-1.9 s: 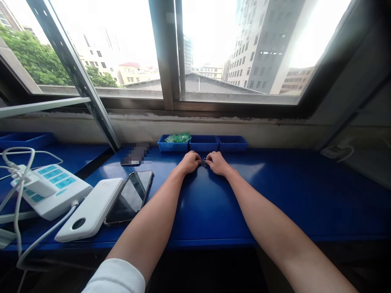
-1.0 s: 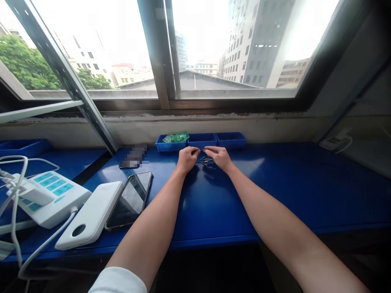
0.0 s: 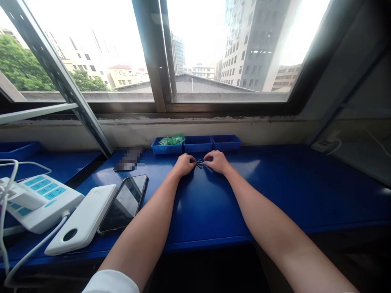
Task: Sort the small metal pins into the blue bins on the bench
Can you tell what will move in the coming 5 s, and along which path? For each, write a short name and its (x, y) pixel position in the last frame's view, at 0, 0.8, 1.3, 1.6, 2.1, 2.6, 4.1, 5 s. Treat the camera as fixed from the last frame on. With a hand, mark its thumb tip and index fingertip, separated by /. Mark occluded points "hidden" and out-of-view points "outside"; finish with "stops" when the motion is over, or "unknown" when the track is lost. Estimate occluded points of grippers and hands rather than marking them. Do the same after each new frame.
left hand: (195, 163)/(196, 163) (199, 156)/(200, 157) (195, 155)/(198, 158) (196, 154)/(197, 156) (190, 156)/(191, 152) (192, 158)/(193, 154) (205, 166)/(202, 162) (199, 157)/(202, 158)
right hand: (205, 162)/(204, 160) (206, 152)/(205, 158) (203, 155)/(201, 154) (203, 155)/(201, 152) (220, 149)/(222, 139) (223, 148)/(228, 137) (204, 162)/(203, 163) (202, 157)/(201, 157)

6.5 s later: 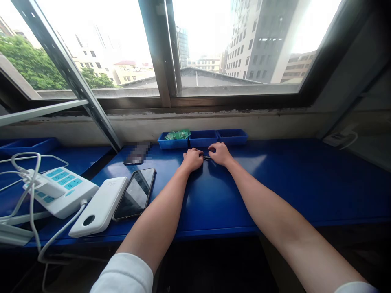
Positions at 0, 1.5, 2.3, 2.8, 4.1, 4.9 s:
right hand: (210, 152)/(208, 150) (209, 148)/(208, 154) (210, 149)/(208, 150) (210, 144)/(210, 135) (210, 158)/(209, 159) (213, 153)/(210, 157)

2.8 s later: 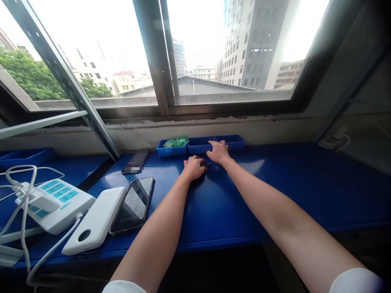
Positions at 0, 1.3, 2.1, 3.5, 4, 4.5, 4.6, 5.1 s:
small metal pin: hidden hidden (208, 163) (203, 156) (210, 154) hidden hidden hidden
left hand: (205, 166)/(207, 164) (207, 166)/(204, 167) (205, 165)/(204, 166) (198, 156)/(201, 155) (205, 167)/(204, 163) (203, 167)/(205, 168) stops
right hand: (209, 152)/(209, 142) (209, 165)/(208, 166) (212, 161)/(209, 164) (208, 160)/(206, 160) (213, 157)/(209, 154) (212, 148)/(210, 143) (211, 148)/(209, 142) (210, 151)/(209, 145)

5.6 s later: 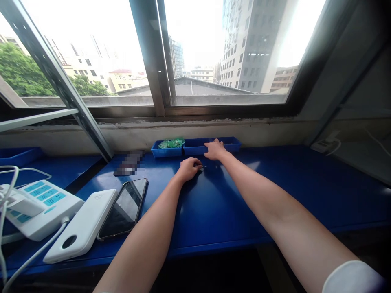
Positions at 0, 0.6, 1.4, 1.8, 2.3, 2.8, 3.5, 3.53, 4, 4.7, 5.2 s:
small metal pin: (202, 166) (198, 159) (199, 159) (199, 159) (200, 158) (201, 157) (192, 143) (193, 142) hidden hidden hidden
small metal pin: hidden (200, 168) (200, 168) (200, 168) (200, 168) (200, 168) (204, 169) (205, 168) (205, 163) (201, 161) (203, 158)
left hand: (201, 167)/(201, 166) (194, 158)/(196, 159) (197, 153)/(194, 165) (196, 155)/(195, 164) (197, 157)/(197, 163) (198, 158)/(200, 159) (191, 145)/(192, 145) (192, 144)/(192, 144) (197, 155)/(197, 151) (201, 165)/(203, 163) (203, 161)/(204, 161)
right hand: (207, 154)/(205, 145) (204, 160)/(202, 158) (203, 162)/(200, 165) (203, 161)/(199, 163) (204, 159)/(201, 161) (205, 158)/(202, 161) (203, 166)/(201, 167) (203, 166)/(201, 166) (207, 162)/(201, 164) (202, 161)/(203, 161) (203, 154)/(207, 166)

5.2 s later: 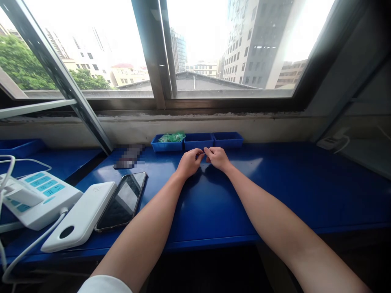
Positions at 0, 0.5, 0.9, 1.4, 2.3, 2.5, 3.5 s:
left hand: (203, 155)/(205, 155) (201, 154)/(202, 156) (200, 154)/(199, 152) (196, 157)/(196, 156) (196, 158)/(187, 154) (196, 158)/(186, 154) unknown
right hand: (204, 148)/(208, 160) (203, 149)/(202, 156) (201, 152)/(199, 149) (209, 145)/(205, 129) (211, 156)/(216, 153) (209, 156)/(216, 151) (207, 158)/(214, 153)

